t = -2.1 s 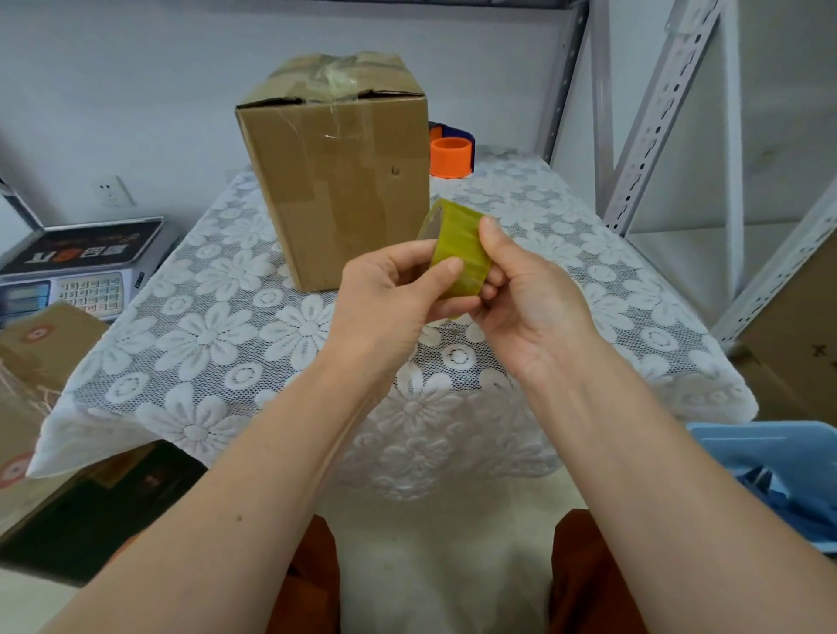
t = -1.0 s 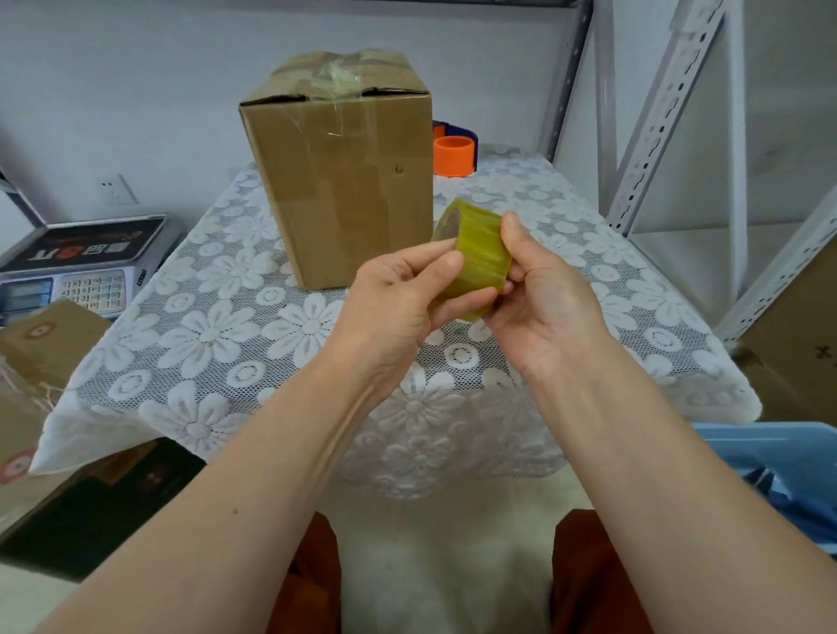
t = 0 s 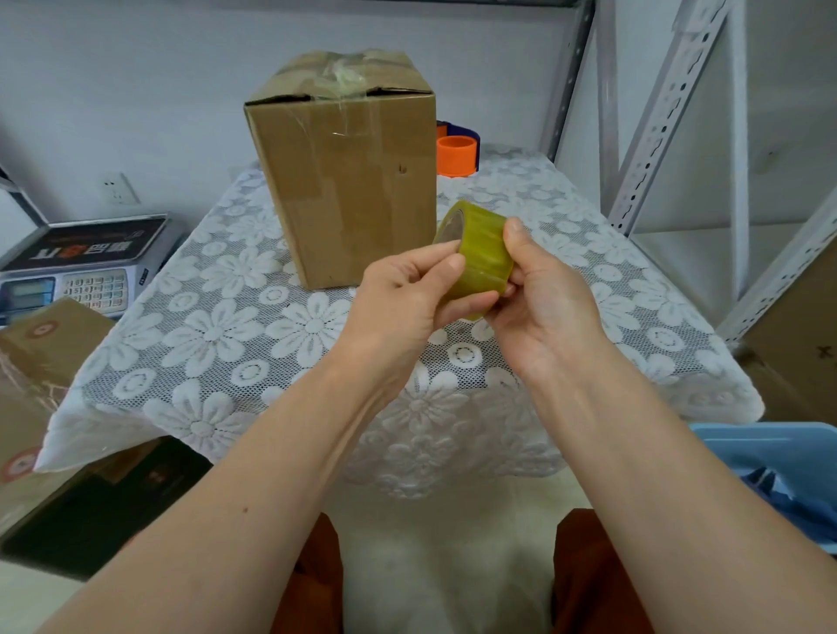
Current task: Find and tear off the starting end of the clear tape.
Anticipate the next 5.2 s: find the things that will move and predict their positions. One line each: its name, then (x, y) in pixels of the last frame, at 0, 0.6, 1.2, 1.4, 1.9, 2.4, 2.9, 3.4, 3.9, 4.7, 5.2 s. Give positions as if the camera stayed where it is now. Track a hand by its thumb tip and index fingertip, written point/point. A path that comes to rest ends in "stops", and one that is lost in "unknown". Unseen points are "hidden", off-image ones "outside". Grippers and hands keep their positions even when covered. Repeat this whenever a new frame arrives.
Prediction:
yellowish clear tape roll: (476, 254) (466, 260) (462, 258) (462, 256) (470, 257) (467, 260) (469, 260) (465, 255) (438, 261) (456, 273) (457, 273)
left hand: (460, 261)/(488, 251) (476, 265)/(488, 273) (487, 281)/(482, 282) (481, 288)/(487, 283) (496, 300)/(491, 279) (492, 294)/(490, 280) (506, 303)/(499, 282) (482, 293)/(498, 276) (451, 275)/(444, 248) (464, 283)/(456, 261) (471, 285)/(457, 262)
right hand: (500, 223)/(476, 235) (492, 226)/(475, 244) (487, 230)/(492, 261) (489, 229)/(496, 266) (493, 221)/(479, 246) (488, 221)/(500, 274) (482, 218)/(465, 240) (490, 219)/(492, 253) (460, 222)/(467, 207) (470, 242)/(469, 249) (478, 240)/(473, 243)

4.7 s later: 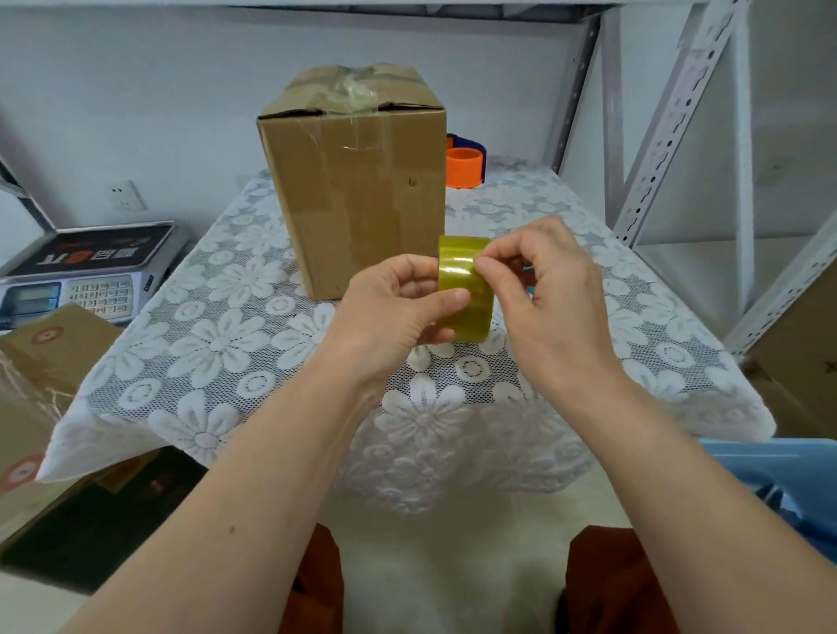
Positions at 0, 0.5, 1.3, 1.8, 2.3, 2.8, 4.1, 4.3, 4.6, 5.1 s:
left hand: (474, 297)/(465, 275) (481, 300)/(466, 276) (485, 309)/(468, 295) (487, 306)/(471, 297) (485, 316)/(472, 299) (479, 302)/(470, 288) (474, 282)/(460, 293) (465, 273)/(427, 238) (455, 269)/(452, 263) (445, 253)/(446, 258)
right hand: (480, 257)/(479, 264) (488, 255)/(483, 257) (480, 275)/(477, 280) (484, 261)/(468, 254) (477, 274)/(465, 278) (473, 278)/(461, 281) (488, 269)/(482, 278) (496, 262)/(481, 271) (496, 256)/(483, 263) (476, 276)/(501, 212)

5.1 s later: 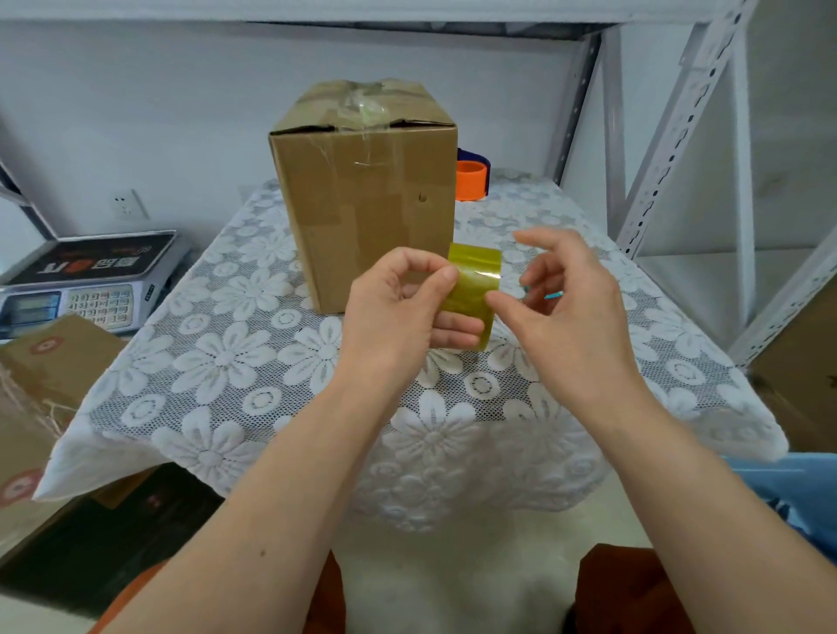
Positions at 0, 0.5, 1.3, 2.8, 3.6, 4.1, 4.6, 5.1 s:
left hand: (456, 269)/(457, 275) (470, 289)/(463, 277) (466, 265)/(469, 276) (460, 276)/(461, 279) (457, 278)/(424, 270) (447, 276)/(429, 278) (453, 273)/(426, 271) (434, 267)/(456, 284)
right hand: (487, 292)/(512, 229) (493, 273)/(492, 280) (495, 266)/(497, 278) (477, 291)/(487, 297) (472, 294)/(487, 302) (481, 286)/(500, 284) (477, 295)/(466, 305) (464, 306)/(473, 274)

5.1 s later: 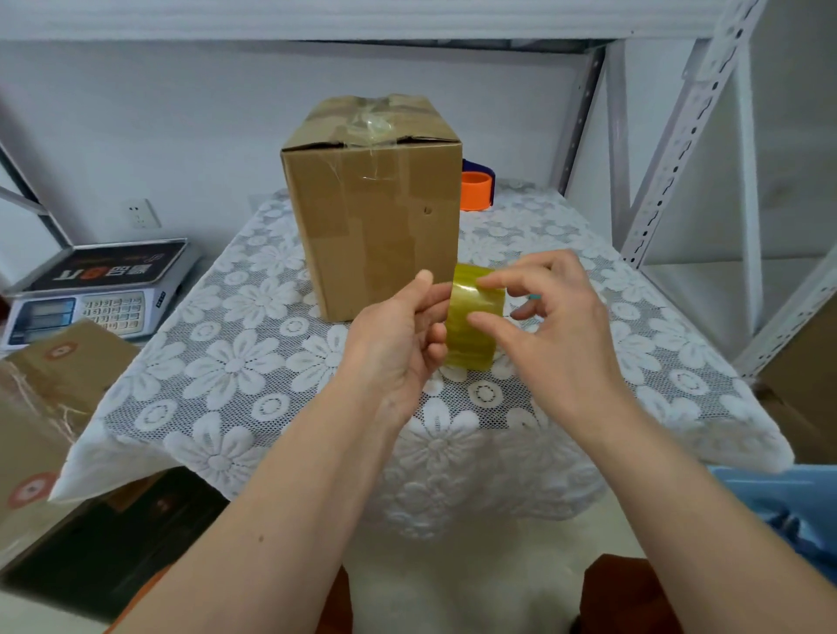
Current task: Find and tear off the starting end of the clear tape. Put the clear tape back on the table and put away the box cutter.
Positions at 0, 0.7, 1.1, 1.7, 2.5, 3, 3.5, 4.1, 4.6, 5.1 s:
yellowish clear tape roll: (475, 315) (490, 305) (483, 313) (483, 313) (497, 318) (551, 283) (546, 202) (517, 192) (529, 185) (529, 185)
small teal box cutter: (549, 302) (549, 302) (549, 302) (549, 302) (549, 302) (549, 302) (549, 302) (549, 302) (538, 295) (564, 235)
left hand: (439, 277)/(460, 294) (488, 324)/(493, 301) (496, 328)/(484, 314) (505, 333)/(490, 316) (511, 325)/(502, 319) (468, 311)/(493, 297) (503, 244)/(522, 212) (493, 257)/(484, 230) (490, 257)/(497, 243) (496, 258)/(505, 244)
right hand: (468, 316)/(476, 285) (502, 291)/(512, 284) (510, 294)/(511, 300) (491, 302)/(488, 291) (511, 281)/(530, 234) (545, 311)/(544, 305) (555, 209)/(549, 201) (530, 210)/(523, 180) (509, 301)/(536, 274) (574, 230)/(571, 230)

